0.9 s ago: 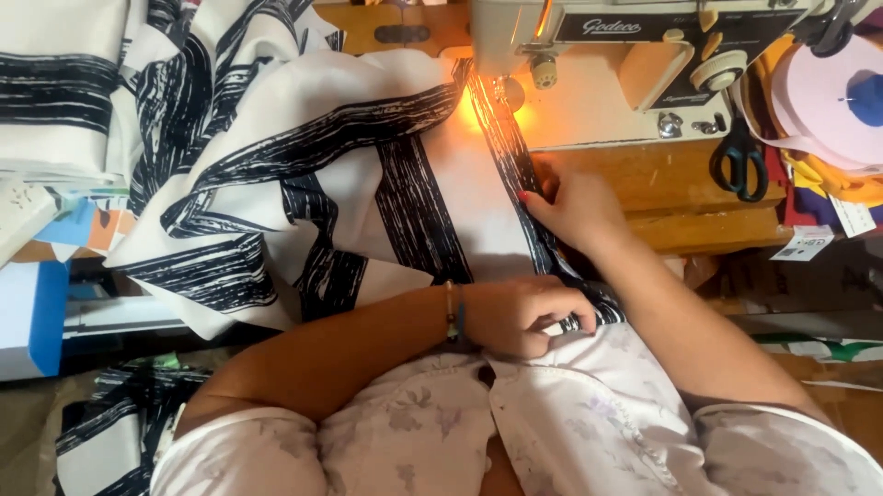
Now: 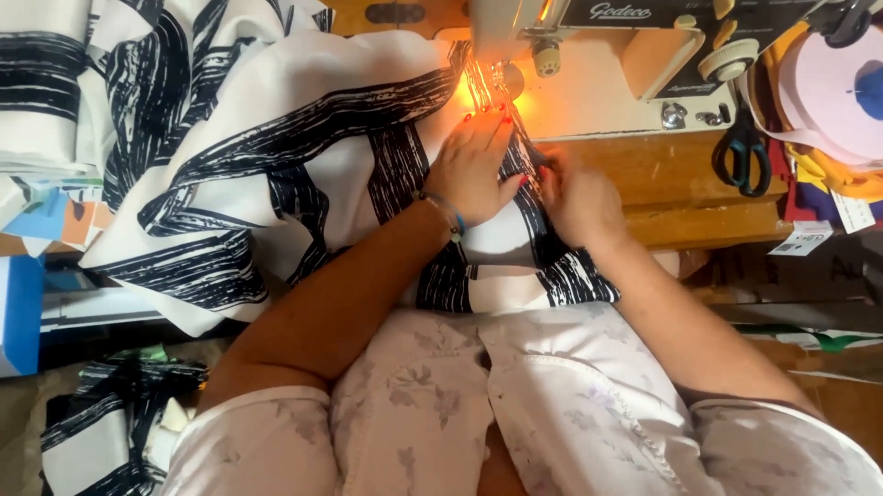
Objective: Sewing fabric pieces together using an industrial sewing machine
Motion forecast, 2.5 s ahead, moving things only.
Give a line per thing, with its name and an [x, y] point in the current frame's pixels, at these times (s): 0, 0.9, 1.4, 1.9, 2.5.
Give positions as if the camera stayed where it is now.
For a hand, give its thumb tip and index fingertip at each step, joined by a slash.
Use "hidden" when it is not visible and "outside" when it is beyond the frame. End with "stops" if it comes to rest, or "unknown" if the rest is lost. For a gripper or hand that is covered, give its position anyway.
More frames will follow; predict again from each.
left hand: [523, 181]/[511, 123] [522, 163]/[508, 118] [521, 163]/[507, 115] [516, 166]/[504, 113] [513, 175]/[513, 136]
right hand: [546, 174]/[547, 161] [534, 187]/[550, 188] [548, 177]/[553, 180] [546, 193]/[541, 184] [543, 206]/[532, 178]

